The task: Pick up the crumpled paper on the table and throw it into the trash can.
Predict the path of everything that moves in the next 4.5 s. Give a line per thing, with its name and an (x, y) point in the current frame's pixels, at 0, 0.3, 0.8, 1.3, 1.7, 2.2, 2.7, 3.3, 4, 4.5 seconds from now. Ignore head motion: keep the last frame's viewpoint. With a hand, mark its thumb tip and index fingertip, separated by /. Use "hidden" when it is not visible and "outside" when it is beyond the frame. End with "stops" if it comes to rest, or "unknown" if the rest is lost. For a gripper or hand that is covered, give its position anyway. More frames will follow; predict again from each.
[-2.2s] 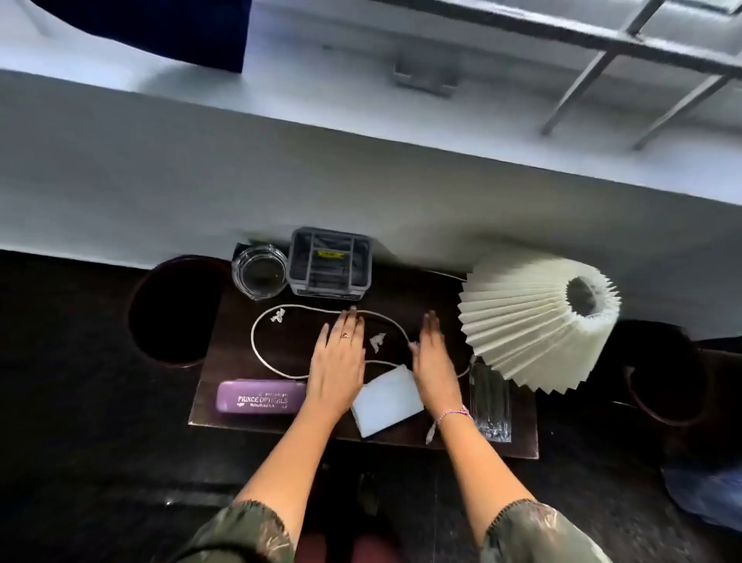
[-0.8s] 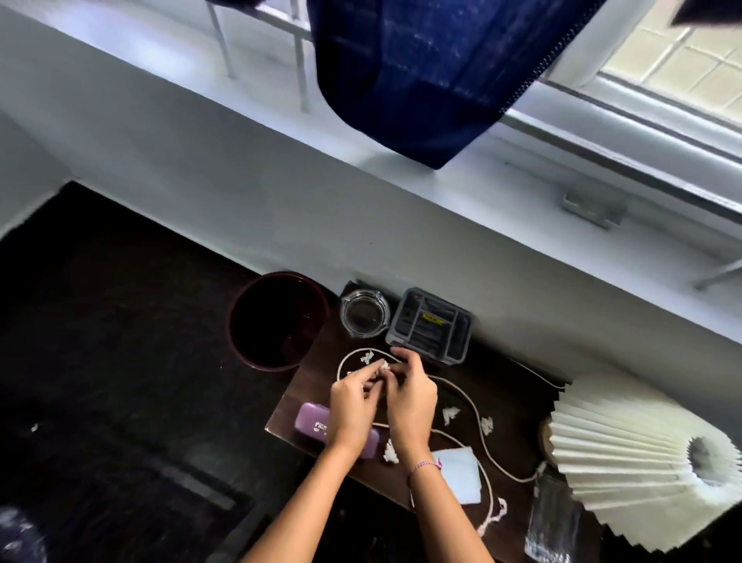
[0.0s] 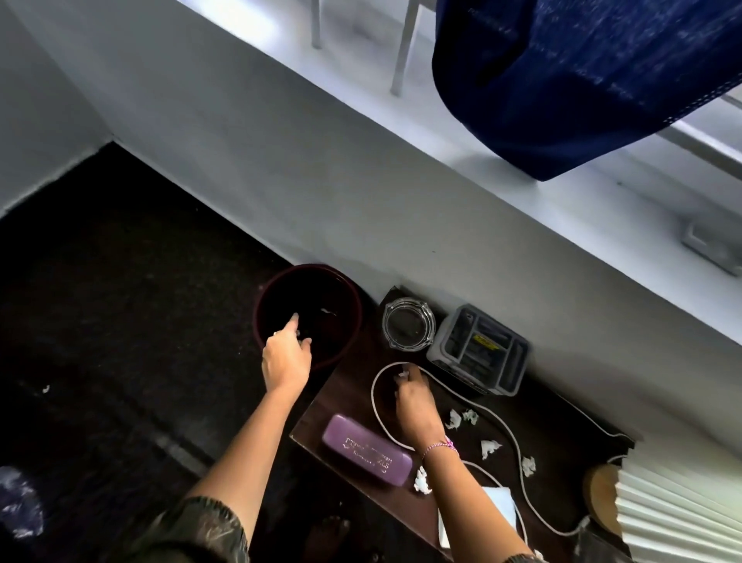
crumpled paper scrap: (297, 333) (319, 313) stops
crumpled paper scrap: (403, 374) (406, 372) (331, 332) (317, 321) stops
crumpled paper scrap: (453, 419) (453, 419) (453, 419) (449, 418) (446, 417) (401, 391) (326, 328) (297, 324) stops
crumpled paper scrap: (471, 416) (471, 416) (471, 416) (471, 416) (471, 416) (471, 416) (471, 416) (468, 416) (438, 411) (357, 371)
left hand: (305, 340)/(292, 312) (312, 334)/(312, 324) (325, 328)/(327, 323) (290, 303)/(279, 304) (297, 327)/(292, 325) (325, 348)/(326, 345) (320, 332)/(320, 333) (337, 350)/(340, 349) (358, 377)/(363, 375) (350, 369)/(354, 368)
right hand: (409, 394)/(395, 380) (414, 397)/(398, 371) (327, 338)/(331, 299) (448, 422)/(445, 400) (455, 429)/(447, 409) (405, 406)/(401, 403) (350, 363)/(350, 349) (469, 424)/(467, 406) (447, 425)/(436, 412) (368, 380)/(359, 374)

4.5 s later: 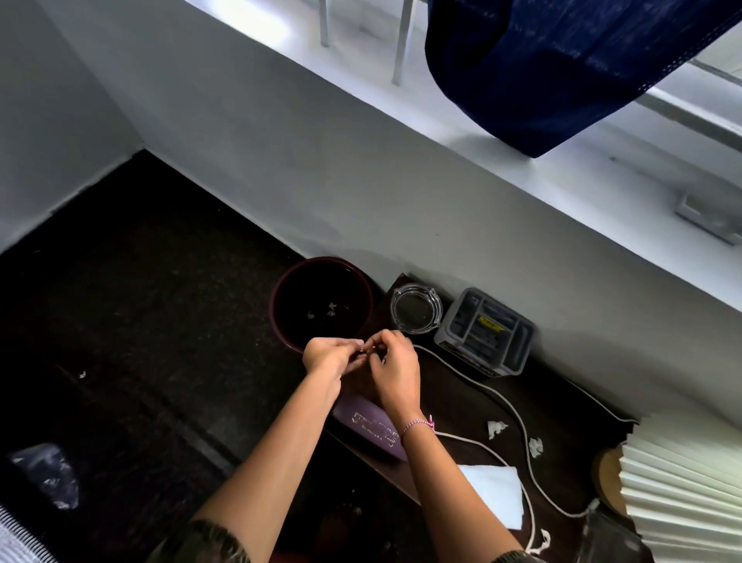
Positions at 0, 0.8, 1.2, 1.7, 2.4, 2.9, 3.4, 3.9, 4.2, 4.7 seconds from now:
crumpled paper scrap: (365, 349) (326, 312) hidden hidden hidden hidden hidden hidden hidden hidden
crumpled paper scrap: (429, 456) (429, 456) (429, 456) (428, 456) (395, 364) (321, 302) hidden hidden hidden hidden
crumpled paper scrap: (496, 428) (496, 428) (496, 428) (496, 428) (496, 428) (496, 428) (496, 428) (496, 428) (497, 426) (473, 405)
left hand: (358, 347)/(362, 346) (320, 332)/(328, 335) (350, 367)/(363, 364) (351, 381)/(362, 379) (392, 365)/(395, 363) (323, 306)/(318, 304) (353, 336)/(355, 341) (413, 368)/(414, 369) (423, 376)/(426, 376) (433, 390)/(434, 387)
right hand: (375, 356)/(366, 349) (429, 395)/(416, 385) (447, 452)/(445, 441) (438, 461)/(429, 441) (399, 362)/(398, 358) (396, 362)/(392, 347) (447, 405)/(444, 389) (511, 431)/(510, 415) (499, 431)/(496, 412) (483, 412)/(480, 406)

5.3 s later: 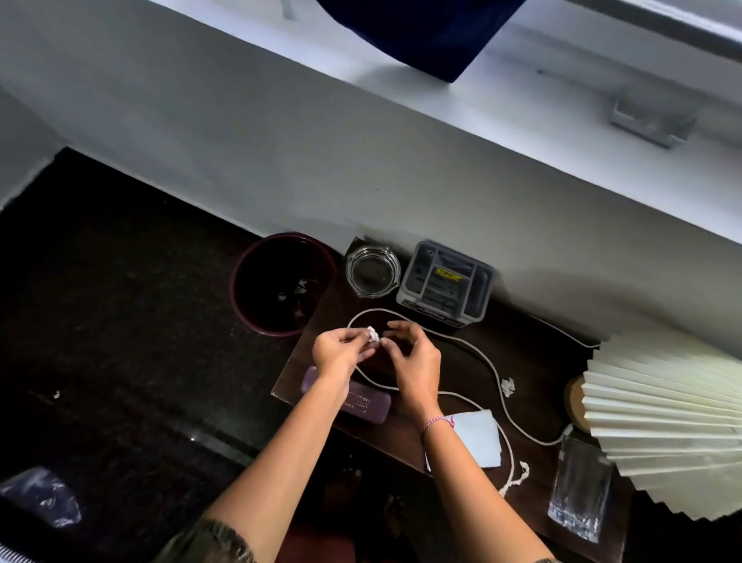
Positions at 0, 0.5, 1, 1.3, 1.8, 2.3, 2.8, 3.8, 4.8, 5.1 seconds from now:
crumpled paper scrap: (372, 335) (282, 273) hidden hidden hidden hidden hidden hidden hidden hidden
crumpled paper scrap: (508, 387) (508, 387) (507, 385) (507, 384) (514, 371) (396, 330) (286, 284) hidden hidden hidden
crumpled paper scrap: (523, 471) (523, 471) (523, 471) (523, 471) (523, 471) (523, 471) (523, 471) (530, 476) (504, 421) (416, 352)
left hand: (369, 334)/(370, 334) (275, 283)/(271, 278) (346, 319)/(352, 316) (384, 335)/(389, 332) (392, 335)/(398, 333) (396, 322)/(395, 322) (285, 282)/(282, 282) (394, 365)/(399, 360) (435, 379)/(439, 375) (417, 353)/(421, 350)
right hand: (383, 338)/(388, 325) (387, 335)/(388, 329) (497, 380)/(503, 372) (519, 397)/(514, 378) (523, 372)/(518, 366) (399, 329)/(407, 316) (350, 318)/(355, 301) (511, 476)/(517, 458) (512, 448)/(518, 424) (421, 384)/(424, 351)

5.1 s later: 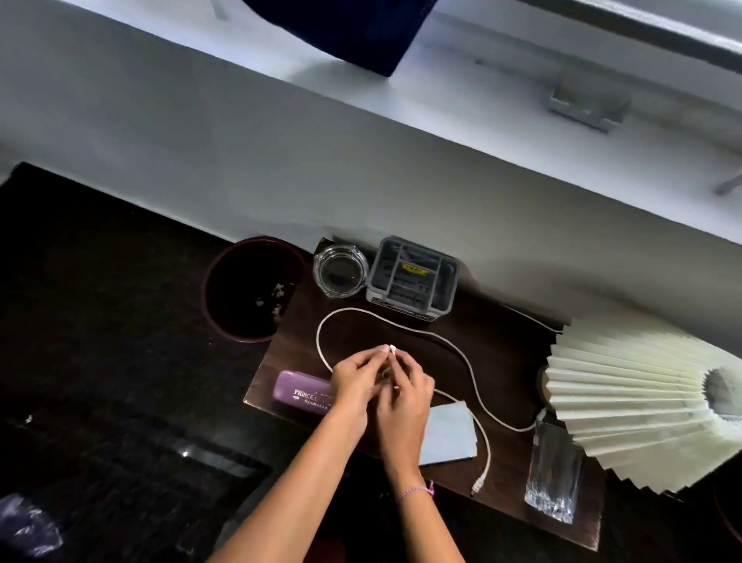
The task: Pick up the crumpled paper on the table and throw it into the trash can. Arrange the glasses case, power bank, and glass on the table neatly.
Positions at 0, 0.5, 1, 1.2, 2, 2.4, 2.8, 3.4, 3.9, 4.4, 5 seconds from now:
purple glasses case: (307, 394) (307, 394) (307, 394) (307, 394) (321, 397) (355, 386) (466, 369) (496, 347) (495, 324) (496, 309) (497, 306)
crumpled paper scrap: (392, 349) (308, 325) (279, 282) (279, 282) (279, 282) (279, 282) hidden hidden hidden hidden hidden
left hand: (386, 351)/(390, 347) (283, 324)/(284, 318) (223, 273)/(225, 275) (248, 335)/(253, 336) (265, 384)/(271, 382) (301, 369)/(304, 371) (429, 355)/(423, 345) (469, 338)/(455, 326) (472, 332)/(455, 318) (470, 320)/(455, 302) (456, 386)/(464, 379)
right hand: (390, 381)/(391, 348) (308, 361)/(297, 337) (320, 358)/(309, 338) (342, 367)/(337, 349) (363, 414)/(367, 404) (402, 405)/(399, 394) (499, 404)/(505, 389) (523, 375)/(510, 395) (515, 356)/(523, 356) (517, 342)/(530, 339) (494, 423)/(494, 393)

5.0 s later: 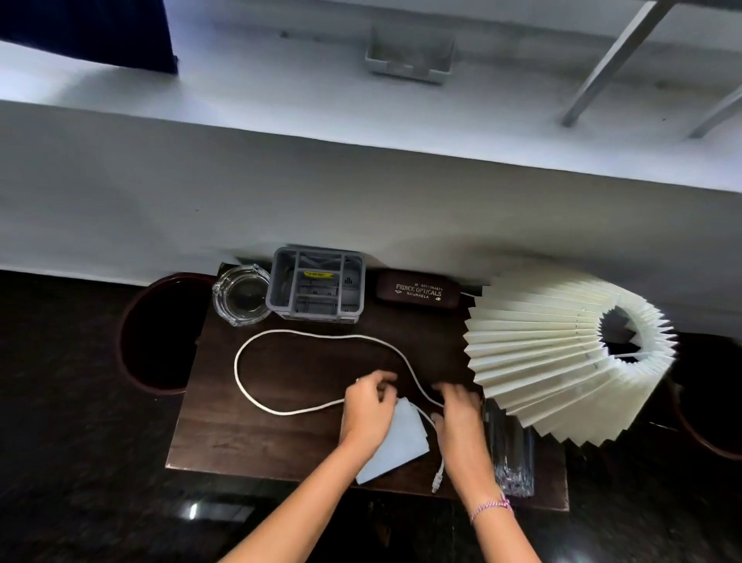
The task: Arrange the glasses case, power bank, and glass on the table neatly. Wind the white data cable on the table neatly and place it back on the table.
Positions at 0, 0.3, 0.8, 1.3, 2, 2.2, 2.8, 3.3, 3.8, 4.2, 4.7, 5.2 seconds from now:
clear drinking glass: (512, 452) (512, 452) (512, 452) (485, 442) (474, 437) (475, 437) (473, 439) (470, 442) (467, 440) (466, 442) (463, 443) (432, 462)
white data cable: (236, 364) (236, 364) (236, 364) (225, 367) (225, 367) (224, 365) (223, 365) (225, 364) (222, 363) (224, 363) (220, 365) (208, 373)
left hand: (389, 387)/(398, 376) (391, 441)/(408, 424) (386, 465)/(400, 428) (389, 463)/(400, 429) (423, 459)/(420, 446) (414, 454)/(416, 442) (387, 398)/(396, 390) (387, 380)/(398, 377) (392, 374)/(404, 371) (388, 380)/(392, 384) (347, 380)/(359, 383) (316, 376)/(305, 360)
right hand: (437, 414)/(432, 381) (440, 416)/(431, 388) (434, 406)/(421, 391) (422, 394)/(409, 385) (414, 394)/(402, 383) (418, 400)/(402, 378) (429, 449)/(423, 427) (441, 467)/(464, 460) (447, 460)/(471, 447) (446, 460)/(471, 448) (441, 455)/(461, 439) (359, 395)/(354, 381)

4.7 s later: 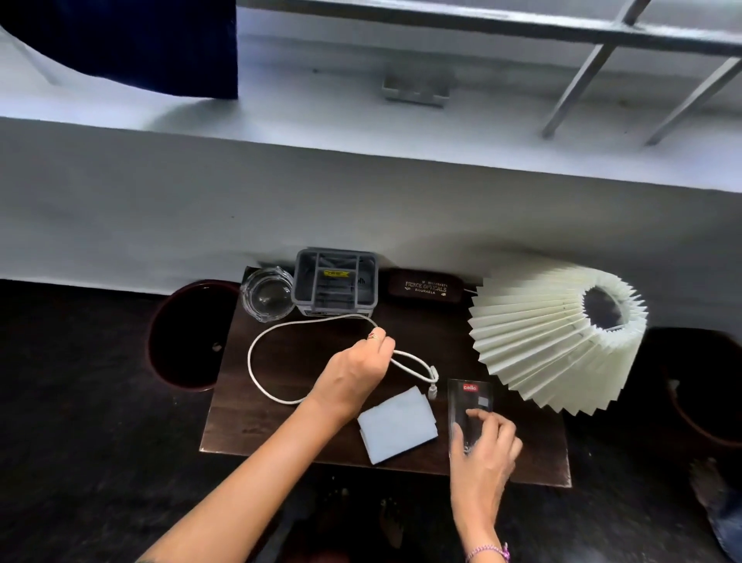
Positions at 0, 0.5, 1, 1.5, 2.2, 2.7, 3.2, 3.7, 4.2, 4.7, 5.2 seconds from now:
clear drinking glass: (471, 414) (434, 429) stops
white data cable: (249, 354) (239, 359) (237, 364) (223, 363) (279, 323) (291, 312) (262, 353) (295, 299) (288, 328) (293, 310) (304, 307)
left hand: (366, 361)/(377, 361) (342, 351)/(333, 336) (359, 394)/(363, 381) (306, 366)/(311, 376) (281, 340)/(294, 340) (275, 314)/(297, 303) (227, 290)/(241, 289) (252, 322)/(278, 331) (239, 295)/(284, 286) (254, 275)/(288, 258) (281, 307)/(295, 323)
right hand: (451, 429)/(469, 414) (379, 369)/(374, 357) (367, 377)/(357, 384) (374, 370)/(375, 366) (302, 376)/(298, 320) (262, 336)/(246, 316) (229, 367)/(223, 388) (238, 309)/(270, 296) (288, 327)/(277, 337) (271, 327)/(265, 325) (275, 320)/(292, 306)

